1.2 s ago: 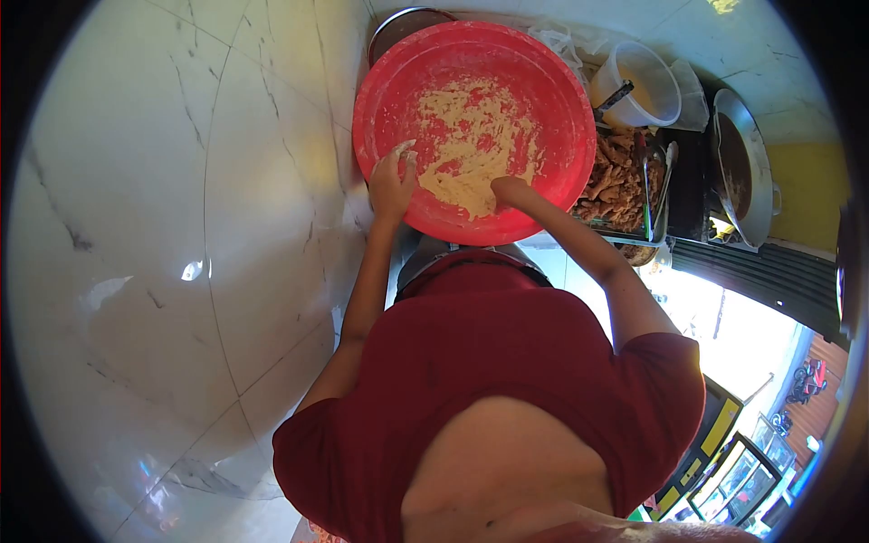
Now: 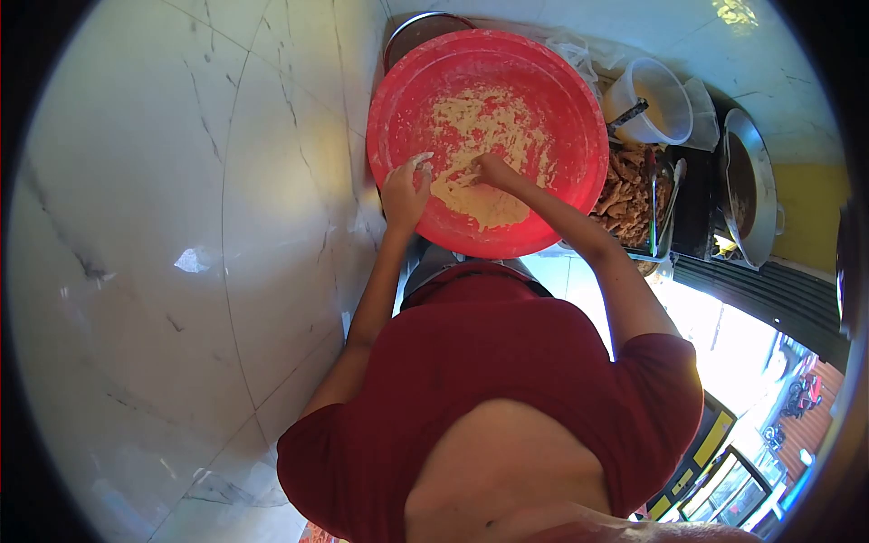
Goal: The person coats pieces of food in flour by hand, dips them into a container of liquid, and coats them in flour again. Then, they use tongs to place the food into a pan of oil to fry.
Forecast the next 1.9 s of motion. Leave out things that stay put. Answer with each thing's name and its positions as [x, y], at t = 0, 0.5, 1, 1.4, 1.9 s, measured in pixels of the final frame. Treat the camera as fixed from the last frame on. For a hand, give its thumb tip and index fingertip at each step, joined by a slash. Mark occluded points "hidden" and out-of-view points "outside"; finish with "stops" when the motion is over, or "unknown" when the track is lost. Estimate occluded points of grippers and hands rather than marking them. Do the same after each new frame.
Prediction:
flour-coated piece of food: [463, 176] [469, 178] [475, 180] [455, 208] [458, 172]
left hand: [427, 170]/[427, 156] [428, 171]/[424, 157] [430, 172]/[427, 157] [432, 174]/[430, 160] [460, 167]/[471, 171]
right hand: [470, 178]/[473, 169] [448, 179]/[445, 181] [489, 187]/[491, 181] [462, 215]/[469, 211] [472, 180]/[461, 182]

